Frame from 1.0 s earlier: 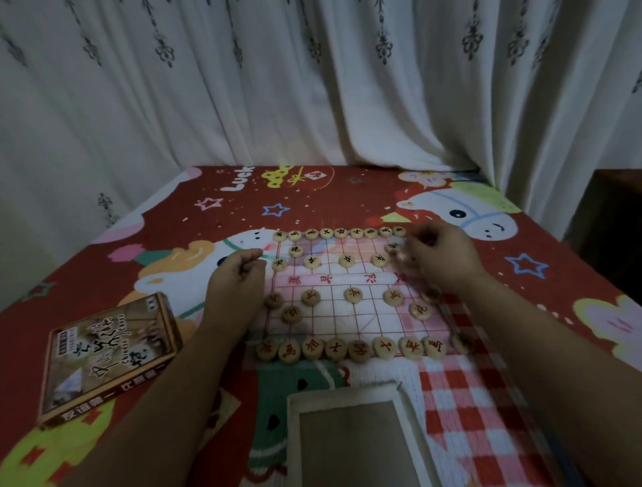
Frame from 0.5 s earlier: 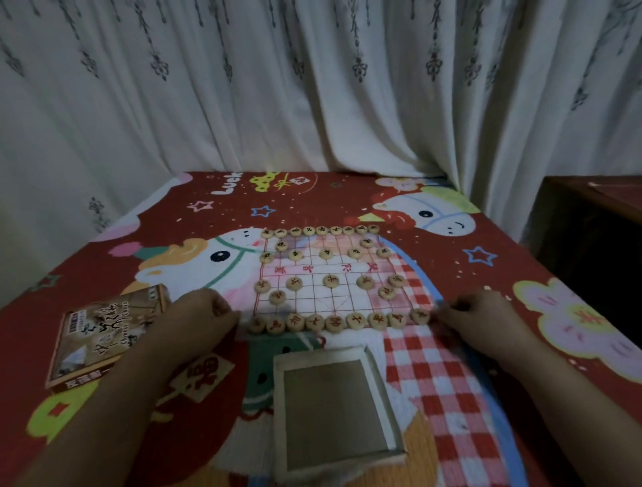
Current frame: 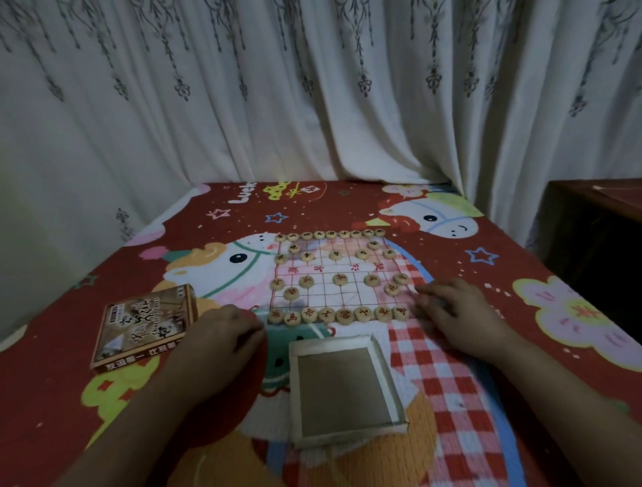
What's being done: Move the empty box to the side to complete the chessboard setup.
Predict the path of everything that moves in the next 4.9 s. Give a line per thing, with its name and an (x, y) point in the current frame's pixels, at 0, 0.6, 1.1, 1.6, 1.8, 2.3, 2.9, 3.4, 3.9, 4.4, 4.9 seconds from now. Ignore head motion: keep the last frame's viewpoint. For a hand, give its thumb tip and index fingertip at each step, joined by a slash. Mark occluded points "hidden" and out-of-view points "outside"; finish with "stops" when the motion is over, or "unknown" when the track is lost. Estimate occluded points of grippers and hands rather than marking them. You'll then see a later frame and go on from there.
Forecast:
empty white cardboard box tray: (344, 389) (344, 389) (344, 389) (344, 389) (344, 389) (344, 389) (344, 389) (344, 389) (338, 391) (249, 374) (210, 377)
brown printed chess box lid: (145, 325) (145, 325) (145, 325) (145, 325) (145, 325) (145, 325) (145, 325) (145, 325) (145, 325) (154, 322) (168, 316)
left hand: (263, 333)/(265, 327) (263, 340)/(271, 318) (260, 340)/(265, 329) (266, 315)/(267, 295) (281, 318)/(280, 290) (278, 322)/(279, 294) (278, 304)/(286, 279) (286, 301)/(298, 282) (292, 364)/(270, 385) (135, 315)/(106, 328) (149, 319)/(114, 290)
right hand: (421, 302)/(413, 290) (423, 326)/(410, 307) (422, 332)/(411, 313) (428, 309)/(423, 297) (423, 313)/(418, 303) (420, 320)/(418, 308) (409, 310)/(398, 287) (390, 305)/(390, 312) (360, 357)/(383, 377) (280, 348)/(303, 370) (241, 348)/(259, 367)

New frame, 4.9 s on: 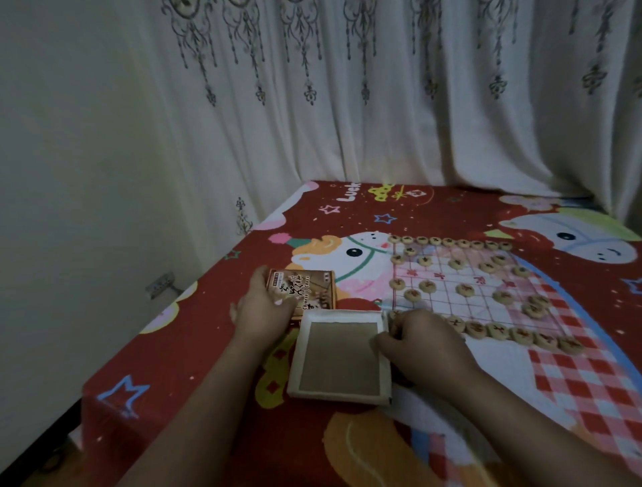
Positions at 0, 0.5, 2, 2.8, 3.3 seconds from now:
empty white cardboard box tray: (341, 355) (329, 359) (284, 249) stops
brown printed chess box lid: (300, 294) (312, 297) (264, 276) (263, 283) (263, 283)
left hand: (293, 294)/(266, 265) (285, 286)/(277, 276) (294, 286)/(282, 263) (380, 299)/(371, 291) (373, 300)/(370, 288)
right hand: (378, 335)/(399, 356) (366, 332)/(381, 350) (367, 238)/(373, 257) (620, 351)/(613, 343) (614, 354)/(611, 338)

